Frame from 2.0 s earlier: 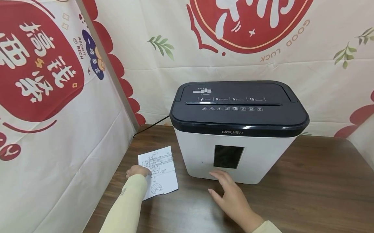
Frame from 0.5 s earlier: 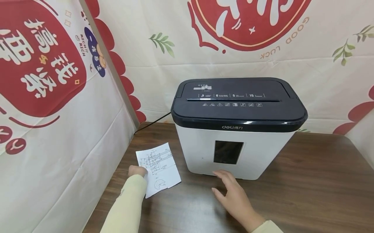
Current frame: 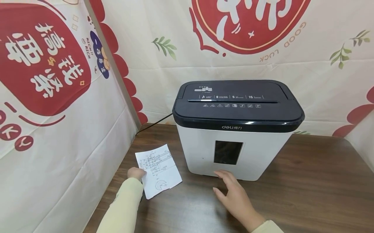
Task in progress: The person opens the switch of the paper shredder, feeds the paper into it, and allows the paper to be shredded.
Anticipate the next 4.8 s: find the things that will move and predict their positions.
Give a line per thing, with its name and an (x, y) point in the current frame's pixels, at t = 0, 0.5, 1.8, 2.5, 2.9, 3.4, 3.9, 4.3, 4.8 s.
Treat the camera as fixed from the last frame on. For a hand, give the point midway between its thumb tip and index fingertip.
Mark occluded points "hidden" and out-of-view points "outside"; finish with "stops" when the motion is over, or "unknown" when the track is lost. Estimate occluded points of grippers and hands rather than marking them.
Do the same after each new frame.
white paper sheet with technical drawing: (158, 170) (155, 168) (145, 155) (161, 151) (181, 145) (195, 135) (212, 120) (225, 107) (246, 89)
left hand: (149, 173) (147, 170) (133, 160) (146, 155) (164, 151) (177, 143) (192, 131) (201, 121) (193, 99)
right hand: (220, 180) (220, 181) (218, 180) (209, 182) (213, 180) (229, 166) (250, 147) (272, 133) (301, 108)

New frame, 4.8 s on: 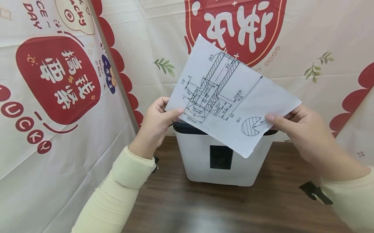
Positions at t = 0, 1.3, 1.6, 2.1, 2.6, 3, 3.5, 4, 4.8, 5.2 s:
white paper sheet with technical drawing: (228, 98) (232, 86) (230, 84) (227, 87) (226, 88) (227, 89) (227, 92) (225, 94) (221, 97) (221, 98)
left hand: (187, 106) (201, 80) (201, 81) (201, 84) (200, 85) (200, 87) (202, 89) (200, 92) (199, 96) (199, 100)
right hand: (271, 112) (274, 79) (270, 75) (265, 76) (262, 79) (262, 80) (263, 85) (258, 88) (253, 93) (253, 96)

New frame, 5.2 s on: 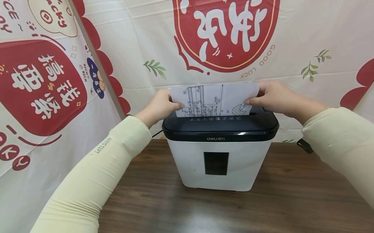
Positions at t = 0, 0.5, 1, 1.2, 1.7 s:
white paper sheet with technical drawing: (213, 101) (213, 102) (214, 106) (213, 109) (214, 113)
right hand: (248, 98) (247, 100) (248, 104) (248, 106) (248, 108)

